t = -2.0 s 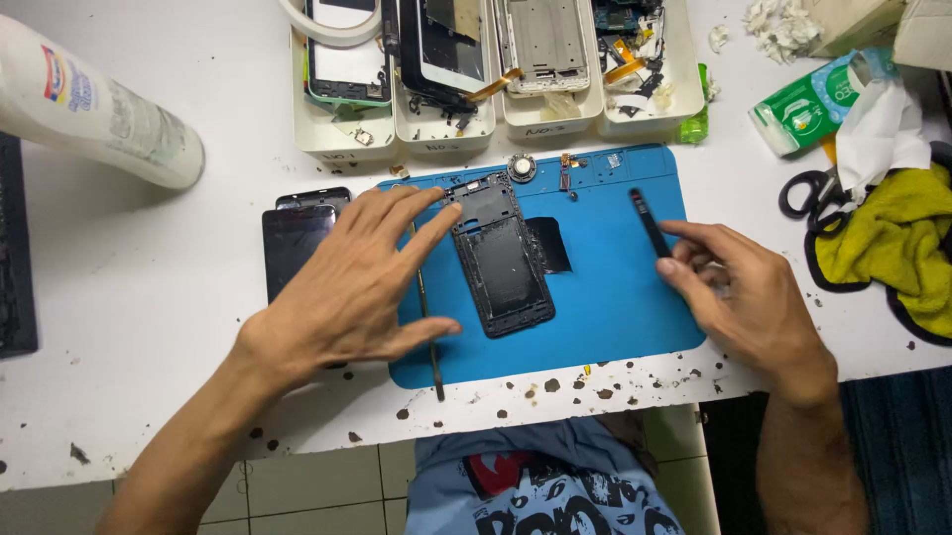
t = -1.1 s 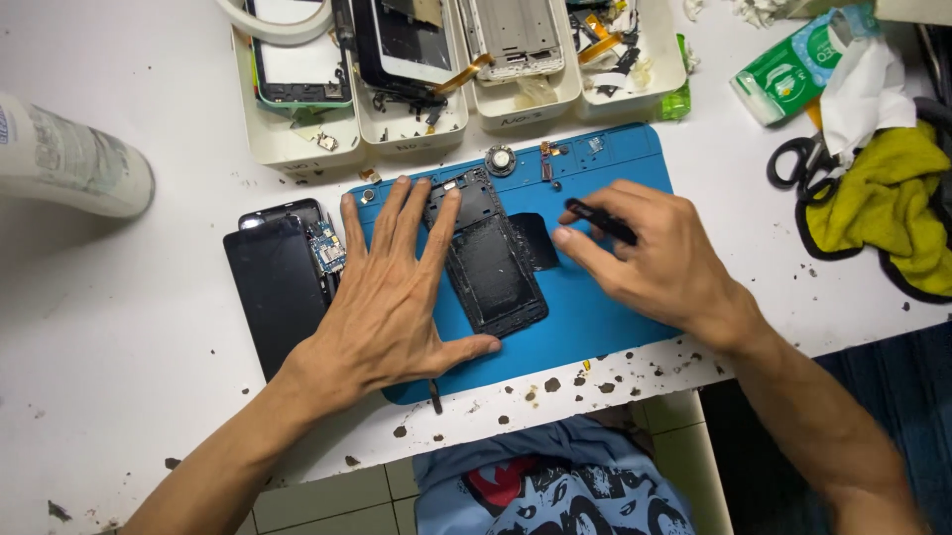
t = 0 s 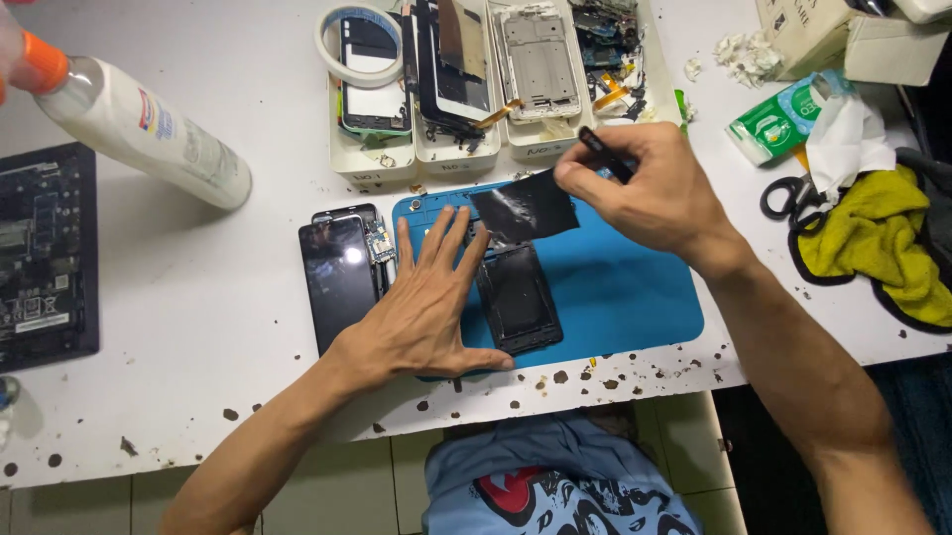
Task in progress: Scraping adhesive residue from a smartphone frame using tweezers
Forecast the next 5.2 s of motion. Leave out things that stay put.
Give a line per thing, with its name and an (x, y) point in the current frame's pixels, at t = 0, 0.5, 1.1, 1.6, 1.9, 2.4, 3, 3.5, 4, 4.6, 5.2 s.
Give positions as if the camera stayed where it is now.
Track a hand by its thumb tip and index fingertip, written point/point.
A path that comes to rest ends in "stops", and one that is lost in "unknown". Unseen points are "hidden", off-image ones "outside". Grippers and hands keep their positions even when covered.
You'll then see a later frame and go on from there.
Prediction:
black tweezers: (607, 156) (388, 155) (429, 164) (585, 241) (580, 290) (572, 308) stops
black adhesive film sheet: (525, 208) (344, 213) (320, 238) stops
left hand: (514, 370)/(491, 220) (234, 210)/(224, 188) (245, 179)/(246, 180) (504, 357)/(474, 226) (511, 372)/(481, 233) (508, 357)/(484, 234) stops
right hand: (561, 169)/(568, 184) (366, 175)/(371, 190) (392, 178)/(392, 184) (563, 247)/(544, 249) (554, 315)/(545, 306) (553, 329)/(538, 319) stops

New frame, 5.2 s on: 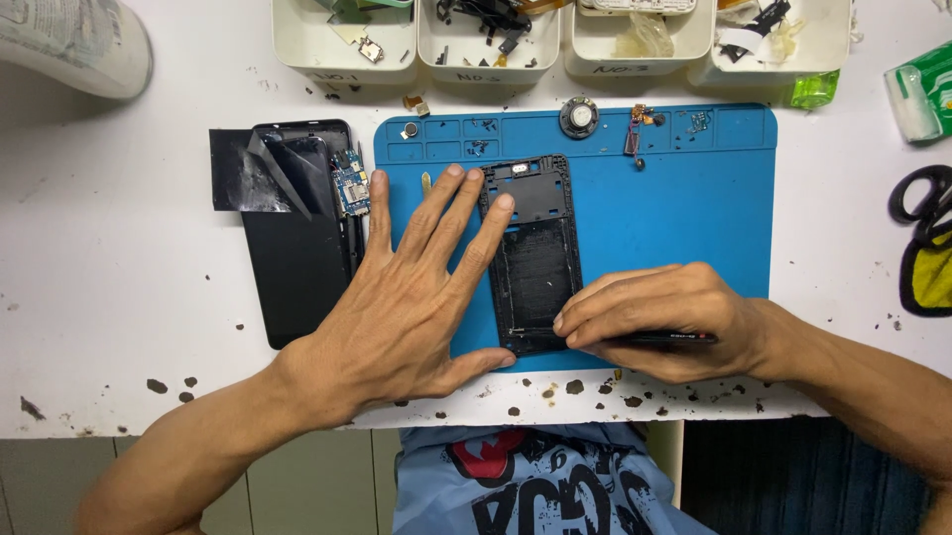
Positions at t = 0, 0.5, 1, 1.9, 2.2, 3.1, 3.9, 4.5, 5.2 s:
black tweezers: (617, 336) (617, 336) (619, 337) (617, 340) (620, 338) (616, 333) (625, 301) (631, 295) (677, 257)
left hand: (515, 358)/(510, 203) (516, 359)/(510, 203) (515, 361)/(510, 203) (517, 359)/(512, 203) (517, 359)/(512, 203) (514, 360)/(511, 204) (512, 361)/(515, 207) (509, 354)/(516, 208) (487, 287)/(432, 285)
right hand: (585, 357)/(570, 343) (585, 358)/(570, 345) (582, 358)/(569, 341) (586, 361)/(570, 350) (585, 359)/(570, 347) (585, 353)/(570, 338) (584, 329)/(574, 313) (594, 316)/(590, 297) (617, 287)/(628, 265)

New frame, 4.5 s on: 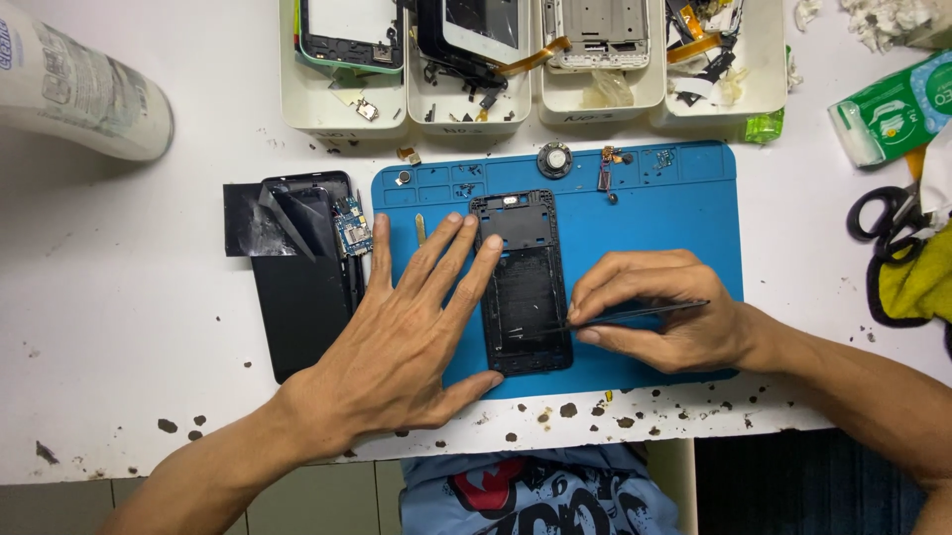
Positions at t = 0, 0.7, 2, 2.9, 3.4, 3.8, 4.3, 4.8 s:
black tweezers: (610, 318) (647, 282) (592, 339) stops
left hand: (503, 379)/(500, 244) (476, 317)/(426, 317) (505, 377)/(494, 239) stops
right hand: (578, 340)/(573, 322) (597, 312)/(604, 291) (552, 355)/(546, 346) stops

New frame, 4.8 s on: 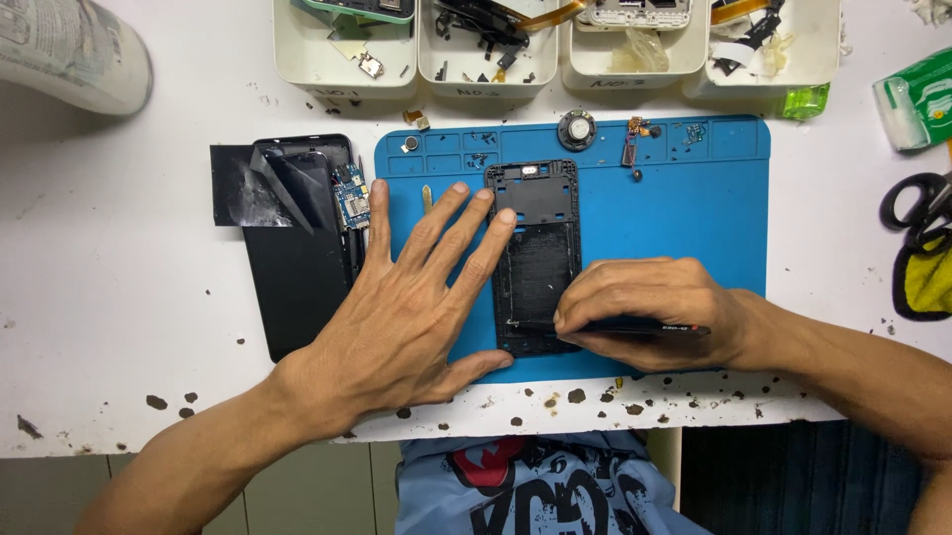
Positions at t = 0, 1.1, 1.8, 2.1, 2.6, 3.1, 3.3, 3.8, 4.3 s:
black tweezers: (611, 327) (614, 322) (615, 325) (616, 322) (614, 324) (620, 315) (615, 319) (620, 313) (641, 290)
right hand: (568, 340)/(560, 328) (572, 337)/(564, 325) (568, 342)/(564, 324) (573, 335)/(566, 323) (568, 341)/(564, 323) (572, 333)/(570, 314) (572, 338)/(568, 318) (572, 334)/(570, 312) (586, 316)/(593, 300)

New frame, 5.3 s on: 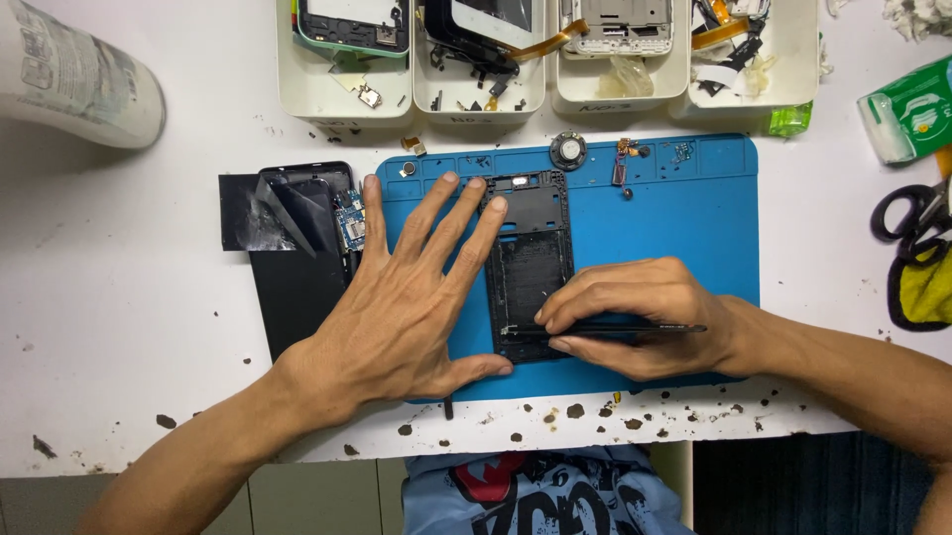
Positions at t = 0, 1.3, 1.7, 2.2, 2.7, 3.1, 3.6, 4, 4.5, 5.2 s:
black tweezers: (607, 330) (618, 295) (608, 332) (604, 332) (610, 320) stops
right hand: (554, 350)/(547, 331) (563, 326)/(564, 306) (553, 351)/(548, 336) (551, 347)/(544, 334) (554, 340)/(558, 325) (552, 345)/(547, 330) stops

